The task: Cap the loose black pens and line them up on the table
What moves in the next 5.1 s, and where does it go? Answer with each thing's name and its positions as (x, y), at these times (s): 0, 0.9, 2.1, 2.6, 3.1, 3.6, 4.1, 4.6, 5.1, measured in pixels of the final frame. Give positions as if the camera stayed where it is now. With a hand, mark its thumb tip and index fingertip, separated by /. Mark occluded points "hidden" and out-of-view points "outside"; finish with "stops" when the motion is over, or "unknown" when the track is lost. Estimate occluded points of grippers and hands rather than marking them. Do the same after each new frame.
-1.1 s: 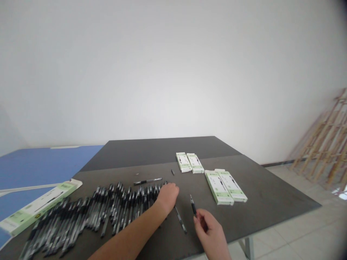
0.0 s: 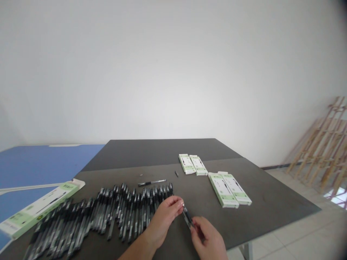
left hand: (184, 203)/(185, 205) (186, 206)/(191, 210) (183, 203)/(187, 205) (187, 207)/(192, 213) (184, 205)/(190, 209) (184, 204)/(189, 209) (183, 202)/(188, 208) stops
right hand: (194, 228)/(191, 226) (192, 223)/(184, 229) (189, 227)/(185, 221) (188, 225)/(183, 224) (186, 224)/(186, 224) (184, 225)/(183, 219) (184, 224)/(184, 219) (189, 224)/(181, 232) (188, 225)/(183, 233)

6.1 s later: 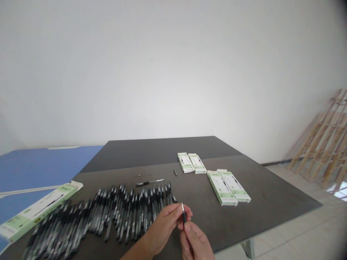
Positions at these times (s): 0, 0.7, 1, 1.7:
black gel pen: (184, 218) (196, 211) (200, 210) (196, 194)
left hand: (183, 207)/(191, 214) (184, 188)/(186, 184) (197, 192)/(199, 194) (188, 196)/(184, 197)
right hand: (186, 224)/(180, 236) (195, 218)/(190, 218) (200, 216)/(194, 216) (204, 201)/(199, 196)

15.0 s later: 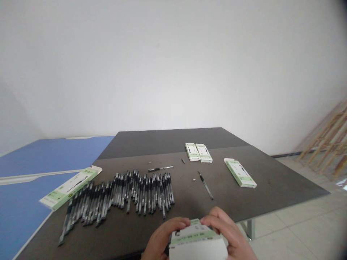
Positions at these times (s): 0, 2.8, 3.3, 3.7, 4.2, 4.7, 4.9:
green and white pen box: (197, 240) (197, 230) (208, 242) (203, 232) (211, 219) (210, 216) (209, 215)
right hand: (205, 245)/(200, 226) (215, 243)/(212, 237) (221, 247)/(215, 233) (219, 244)/(216, 239) (222, 227)/(218, 218) (220, 222)/(215, 215) (222, 222)/(216, 214)

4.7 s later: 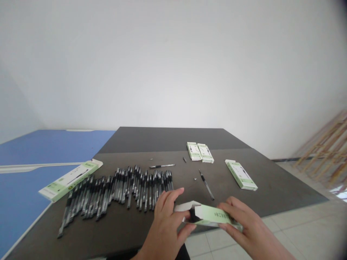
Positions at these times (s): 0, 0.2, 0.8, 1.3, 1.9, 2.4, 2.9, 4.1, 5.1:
green and white pen box: (213, 216) (212, 215) (205, 218) (207, 217) (208, 216) (207, 216) (207, 216) (207, 217) (210, 210)
left hand: (189, 221)/(192, 217) (184, 218)/(193, 220) (187, 220)/(189, 221) (192, 218)/(194, 217) (191, 219)/(193, 218) (192, 219)/(194, 217) (192, 220)/(195, 217) (192, 220)/(195, 219) (185, 227)/(181, 204)
right hand: (223, 223)/(218, 215) (225, 223)/(219, 214) (217, 224)/(211, 217) (217, 221)/(213, 214) (219, 220)/(214, 213) (218, 219)/(214, 212) (219, 220)/(214, 214) (218, 220)/(214, 213) (220, 213)/(218, 210)

